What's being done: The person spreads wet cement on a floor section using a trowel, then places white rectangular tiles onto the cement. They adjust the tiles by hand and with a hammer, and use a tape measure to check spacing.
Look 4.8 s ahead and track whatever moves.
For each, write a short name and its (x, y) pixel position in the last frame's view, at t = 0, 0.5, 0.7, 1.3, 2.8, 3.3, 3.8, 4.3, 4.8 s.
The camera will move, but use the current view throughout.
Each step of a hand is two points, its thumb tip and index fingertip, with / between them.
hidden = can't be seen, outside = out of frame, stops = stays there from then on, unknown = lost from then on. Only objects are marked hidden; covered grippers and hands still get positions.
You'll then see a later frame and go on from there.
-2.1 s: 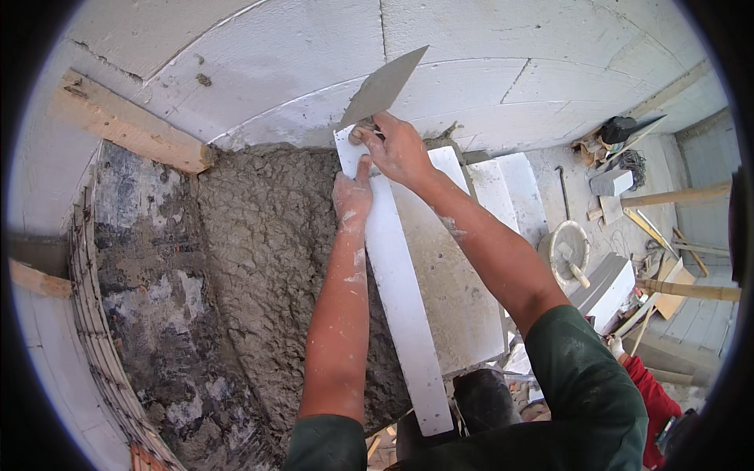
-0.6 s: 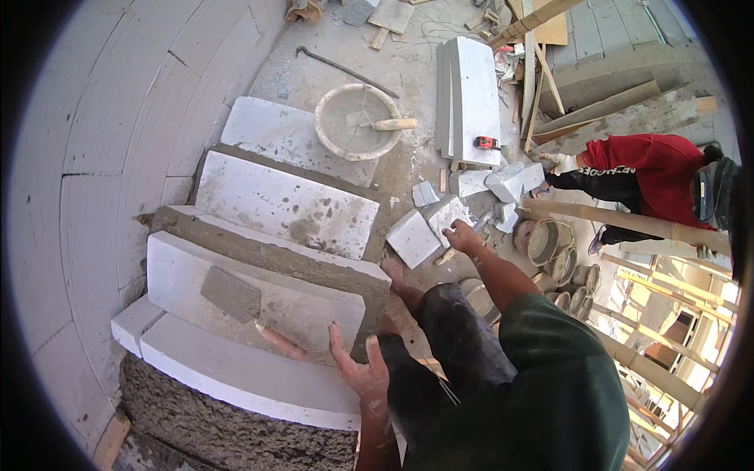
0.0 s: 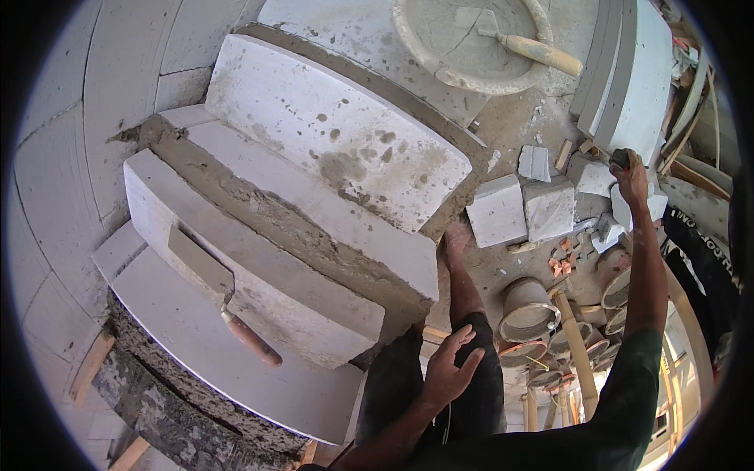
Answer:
red and black tape measure: (620, 159) (374, 381) (361, 390) (204, 432) (185, 323) (203, 285) (205, 278) (200, 409) outside
left hand: (482, 353)/(467, 327) (407, 382)/(362, 308) (382, 394)/(331, 316) (214, 432)/(219, 384) (158, 274)/(202, 300) (188, 229)/(221, 267) (192, 222)/(221, 262) (166, 387)/(214, 375) outside
right hand: (614, 169)/(621, 152) (406, 351)/(390, 325) (368, 353)/(368, 348) (339, 180)/(341, 189) (316, 178)/(317, 188) (312, 180)/(312, 189) (311, 181)/(313, 189) (349, 228)/(347, 241) (329, 370)/(331, 378)

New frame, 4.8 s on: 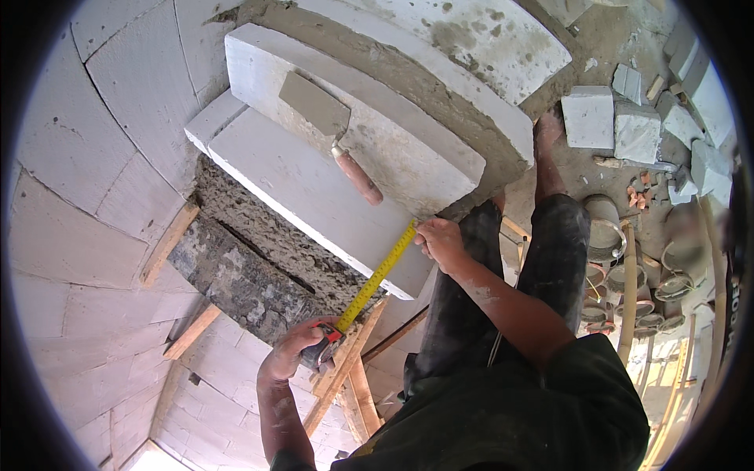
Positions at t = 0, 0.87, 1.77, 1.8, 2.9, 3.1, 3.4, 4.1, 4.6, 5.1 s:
red and black tape measure: (319, 346) (326, 336) (339, 335) (339, 331) (340, 329) (340, 329) (341, 329) (376, 335) (537, 135) (511, 52)
left hand: (319, 331)/(337, 321) (320, 322)/(340, 315) (329, 319)/(352, 311) (329, 318)/(353, 310) (331, 313)/(352, 307) (331, 314)/(351, 307) (331, 312)/(351, 306) (377, 336)/(368, 298) (448, 317)/(422, 263) (390, 257)/(340, 250)
right hand: (417, 224)/(418, 233) (421, 216)/(420, 217) (425, 218)/(423, 221) (424, 217)/(423, 220) (421, 216)/(421, 221) (422, 217)/(421, 221) (423, 216)/(422, 220) (416, 299)/(418, 304) (540, 132)/(552, 104) (533, 53)/(539, 39)

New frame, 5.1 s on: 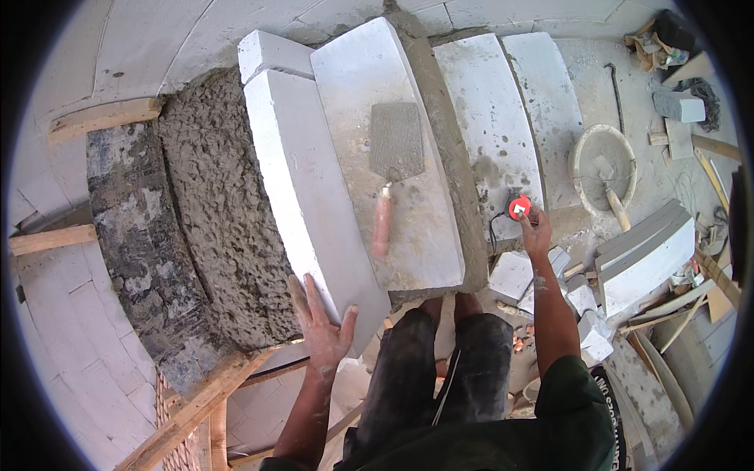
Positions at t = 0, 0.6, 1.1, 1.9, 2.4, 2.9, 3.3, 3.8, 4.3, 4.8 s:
left hand: (353, 309)/(306, 277) (359, 305)/(313, 271) (363, 302)/(315, 268) (361, 304)/(319, 267) (360, 303)/(318, 270) (364, 299)/(324, 263) (357, 337)/(321, 310) (379, 393)/(383, 395) (439, 395)/(451, 392) (479, 368)/(483, 380)
right hand: (521, 214)/(528, 207) (499, 286)/(504, 288) (467, 312)/(470, 311) (399, 207)/(418, 193) (400, 200)/(411, 208) (434, 214)/(447, 216) (454, 238)/(473, 221) (441, 309)/(449, 306) (397, 345)/(403, 336) (443, 336)/(452, 324)

